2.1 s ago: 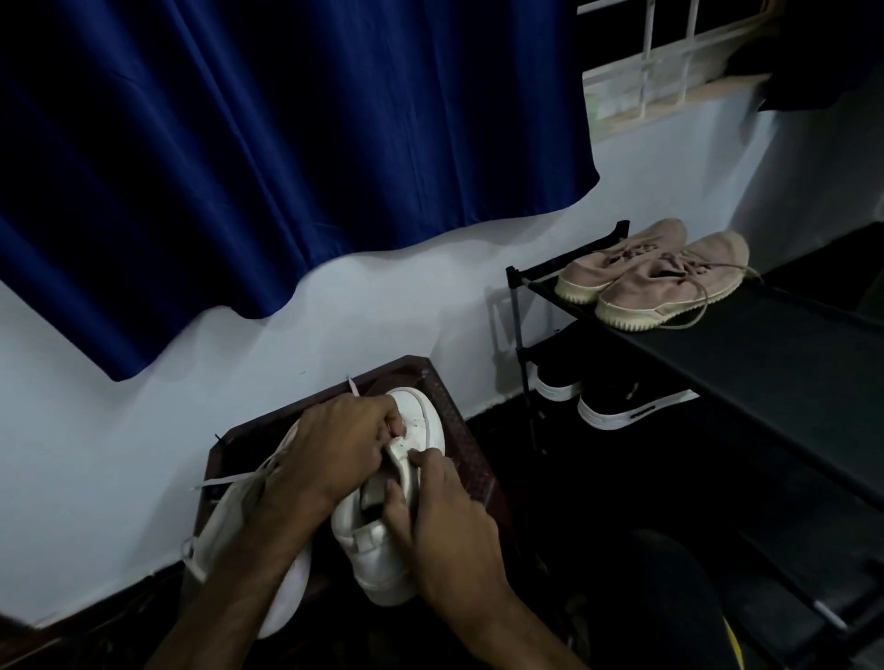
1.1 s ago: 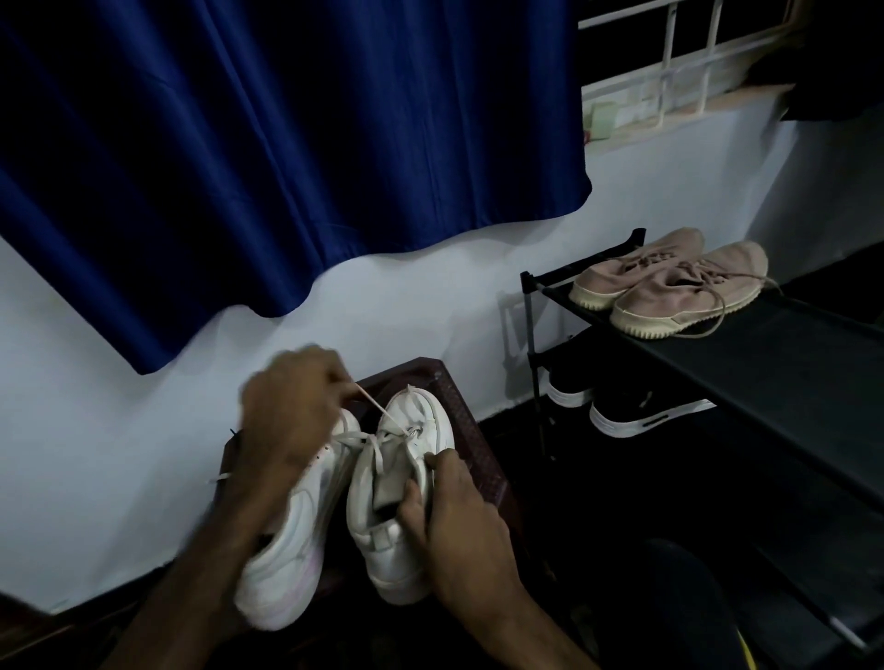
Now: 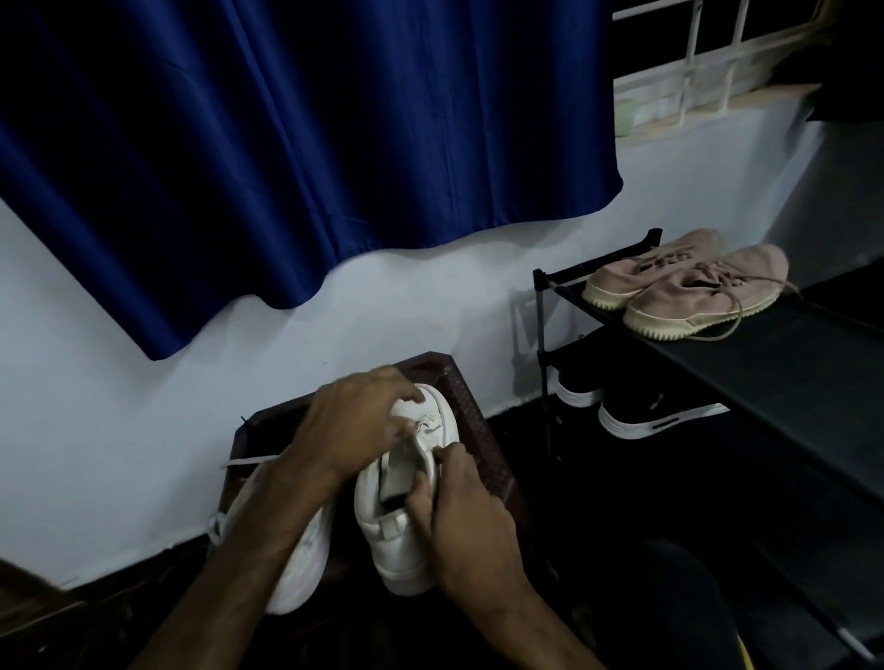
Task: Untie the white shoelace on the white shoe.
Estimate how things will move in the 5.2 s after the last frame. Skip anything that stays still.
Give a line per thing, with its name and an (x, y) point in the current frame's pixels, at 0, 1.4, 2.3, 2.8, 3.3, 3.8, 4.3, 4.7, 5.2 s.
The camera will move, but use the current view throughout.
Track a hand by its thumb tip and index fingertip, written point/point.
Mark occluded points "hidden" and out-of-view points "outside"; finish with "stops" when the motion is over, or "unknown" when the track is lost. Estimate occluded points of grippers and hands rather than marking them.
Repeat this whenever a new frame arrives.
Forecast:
white sneaker: (405, 492) (404, 502) (400, 494) (414, 485) (414, 465) (428, 494) stops
white shoelace: (417, 423) (351, 437) (422, 398) (409, 405) (417, 411) (402, 422) (399, 421) (401, 437) (391, 431)
left hand: (415, 414)/(425, 388) (372, 455)/(359, 461) (363, 462)/(345, 443) (375, 432)/(380, 413) (447, 461)/(422, 416) (449, 461)/(436, 451) (453, 473)/(439, 464) (448, 470)/(436, 454) (452, 482)/(440, 464)
right hand: (408, 473)/(429, 467) (365, 438)/(399, 452) (392, 341)/(416, 339) (470, 420)/(427, 432) (457, 405)/(433, 424) (406, 403)/(416, 394) (378, 389)/(392, 387) (393, 430)/(418, 420) (390, 402)/(399, 399)

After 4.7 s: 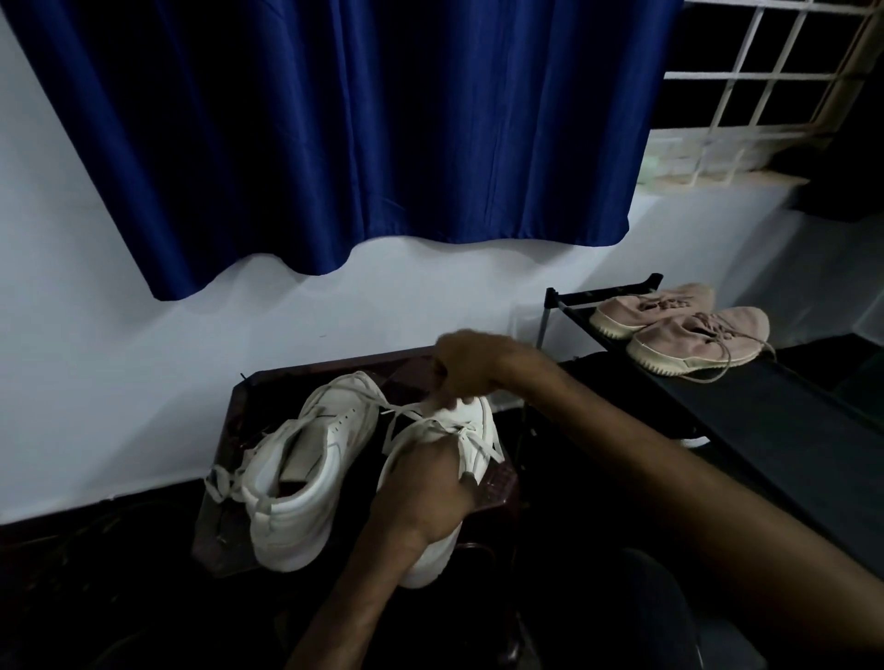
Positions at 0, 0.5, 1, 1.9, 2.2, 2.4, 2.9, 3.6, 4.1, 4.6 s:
white sneaker: (442, 481) (444, 475) (455, 466) (449, 466) (447, 462) (448, 465) (437, 459) (428, 457) (426, 458) (432, 462)
white shoelace: (431, 419) (419, 412) (420, 410) (412, 406) (405, 397) (410, 403) (401, 402) (393, 422) (394, 414) (358, 417)
left hand: (471, 456)/(457, 440) (478, 467)/(465, 450) (483, 468)/(439, 436) (476, 469)/(429, 436) (476, 473)/(433, 441) (475, 472)/(430, 445) (472, 486)/(424, 448) (481, 481)/(426, 447) (478, 483)/(423, 443) (476, 478)/(423, 451)
right hand: (426, 411)/(448, 405) (424, 384)/(429, 383) (441, 423)/(438, 416) (421, 385)/(428, 381) (413, 387)/(434, 388) (438, 427)/(445, 415) (411, 374)/(430, 375) (435, 375)/(429, 370) (429, 403)/(423, 401) (336, 364)/(345, 363)

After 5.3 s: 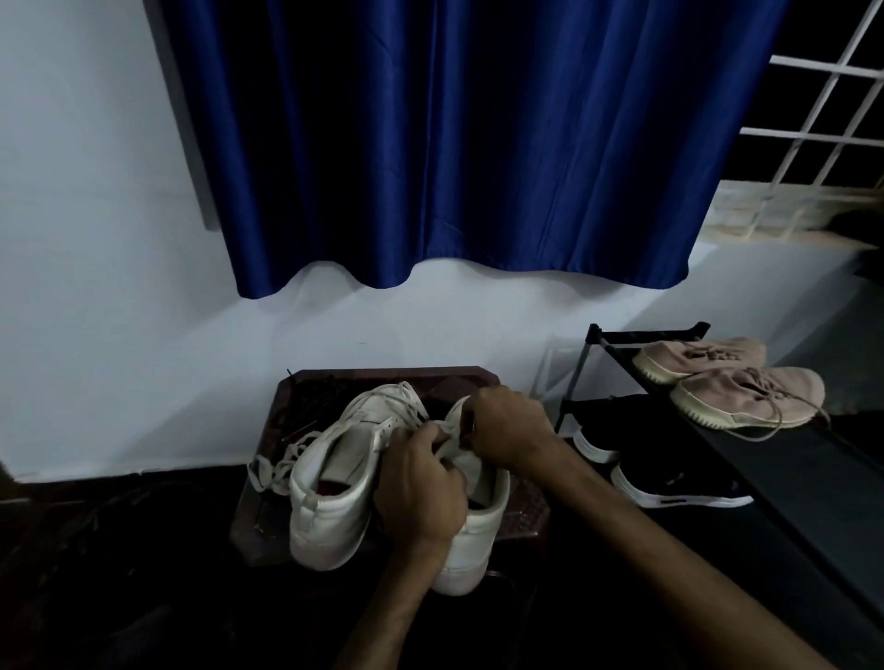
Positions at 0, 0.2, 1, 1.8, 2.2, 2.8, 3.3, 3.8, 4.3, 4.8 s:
white shoelace: (435, 424) (445, 428) (443, 428) (440, 427) (510, 426) (497, 427) (449, 434) (501, 430) (453, 433) (459, 434)
right hand: (463, 433)/(463, 426) (482, 441)/(474, 437) (471, 441)/(479, 425) (464, 425)/(463, 410) (535, 391)/(536, 372) (543, 377)/(547, 365) (468, 435)/(468, 425) (537, 393)/(540, 382) (484, 436)/(489, 429) (480, 440)/(484, 427)

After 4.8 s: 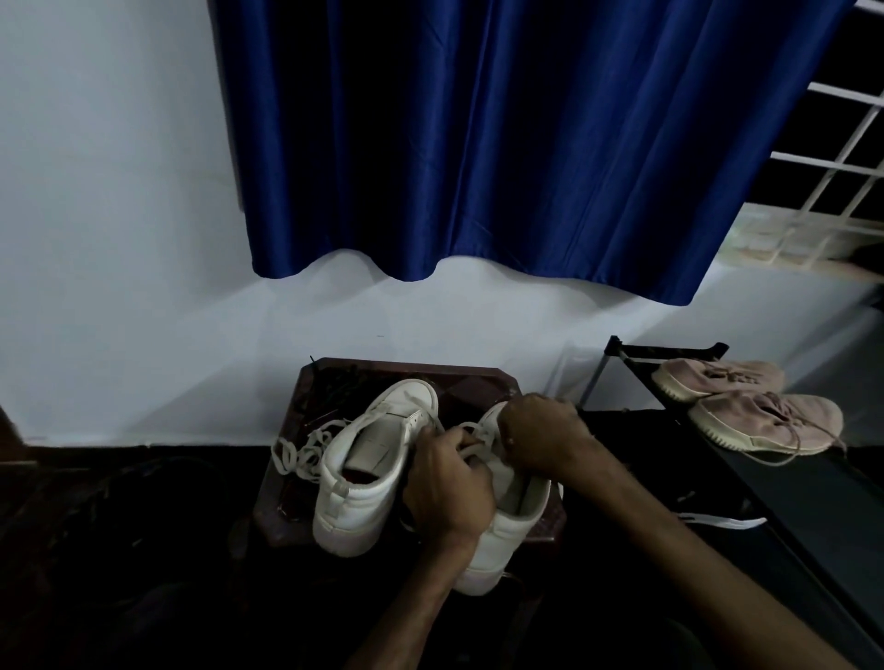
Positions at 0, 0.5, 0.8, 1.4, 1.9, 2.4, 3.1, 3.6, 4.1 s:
white sneaker: (507, 499) (506, 497) (501, 498) (503, 498) (529, 497) (524, 498) (519, 496) (515, 498) (512, 495)
white shoelace: (482, 434) (492, 377) (461, 392) (534, 415) (512, 422) (461, 394) (468, 383) (531, 447) (490, 420)
left hand: (472, 458)/(480, 446) (463, 461)/(475, 442) (465, 460)/(469, 438) (507, 431)/(521, 436) (510, 398)/(527, 389) (431, 324)/(424, 325) (452, 314)/(439, 314) (519, 431)/(520, 430) (505, 409)/(521, 399)
right hand: (505, 442)/(508, 430) (453, 282)/(457, 282) (511, 388)/(516, 384) (528, 481)/(547, 433) (531, 473)/(539, 441) (528, 477)/(534, 450) (524, 477)/(529, 451) (523, 480)/(527, 455) (520, 480)/(522, 460)

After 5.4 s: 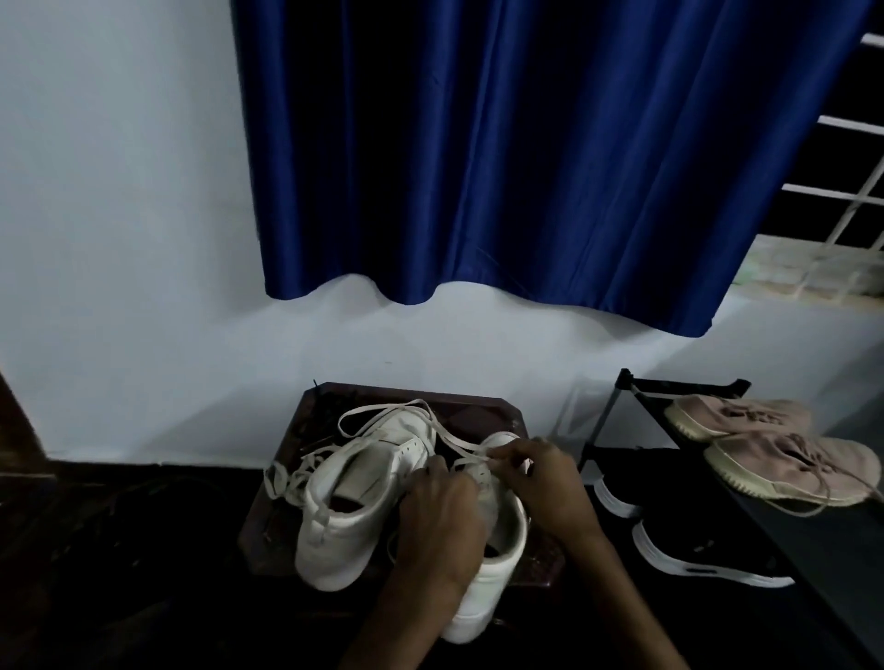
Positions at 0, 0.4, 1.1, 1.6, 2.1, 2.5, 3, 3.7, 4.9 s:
white sneaker: (489, 536) (493, 531) (491, 532) (493, 533) (494, 530) (493, 532) (493, 534) (494, 533) (503, 495)
white shoelace: (449, 437) (482, 428) (464, 436) (466, 436) (488, 437) (499, 438) (472, 438) (482, 438) (461, 384)
left hand: (478, 475)/(471, 475) (485, 574)/(472, 543) (486, 540)/(470, 528) (463, 485)/(465, 483) (463, 480)/(465, 480) (457, 482)/(464, 479) (462, 480)/(464, 481) (460, 481)/(463, 476) (490, 442)/(476, 439)
right hand: (488, 464)/(486, 457) (560, 443)/(555, 442) (494, 470)/(492, 466) (495, 474)/(492, 465) (520, 461)/(518, 445) (563, 438)/(557, 433) (497, 466)/(502, 461) (526, 452)/(527, 451) (486, 372)/(475, 366)

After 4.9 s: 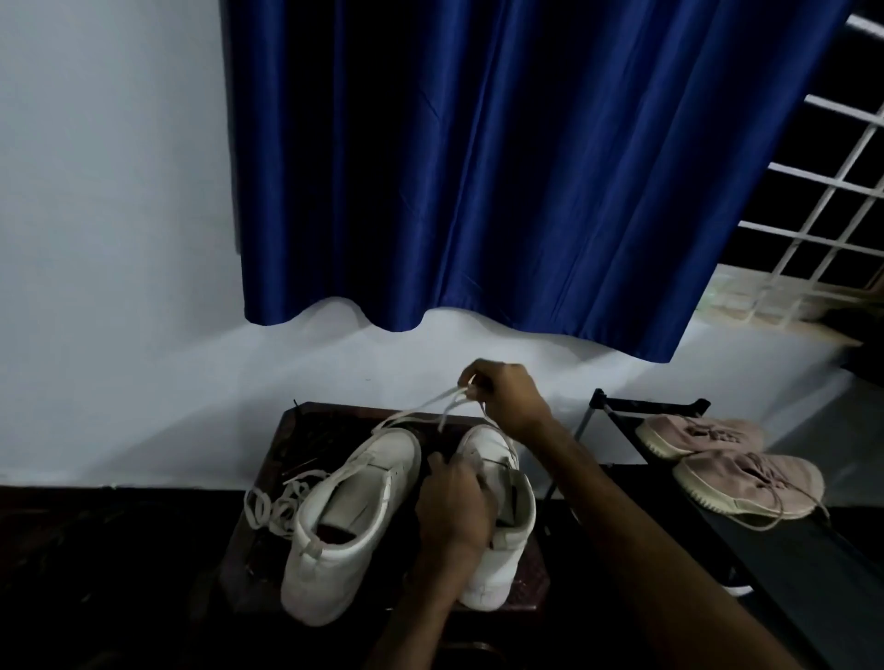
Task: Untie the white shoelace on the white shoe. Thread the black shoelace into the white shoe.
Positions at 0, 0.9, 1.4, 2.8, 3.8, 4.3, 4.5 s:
white sneaker: (348, 524) (418, 499) (425, 507) stops
white shoelace: (449, 405) (448, 359) (406, 304) (322, 502) (231, 504) (185, 505) (97, 553)
white shoelace: (279, 504) (279, 504) hidden (310, 510) (217, 514) (169, 516) (83, 567)
left hand: (481, 465)/(465, 461) (448, 555)/(397, 459) (379, 448)/(328, 390) (305, 499)/(326, 486) (219, 473)/(258, 459) (173, 489)/(209, 480) (57, 550)/(103, 527)
right hand: (474, 394)/(464, 388) (453, 280)/(446, 278) (418, 216)/(413, 209) (306, 512)/(347, 474) (252, 563)/(256, 521) (194, 473)/(173, 490) (103, 517)/(100, 517)

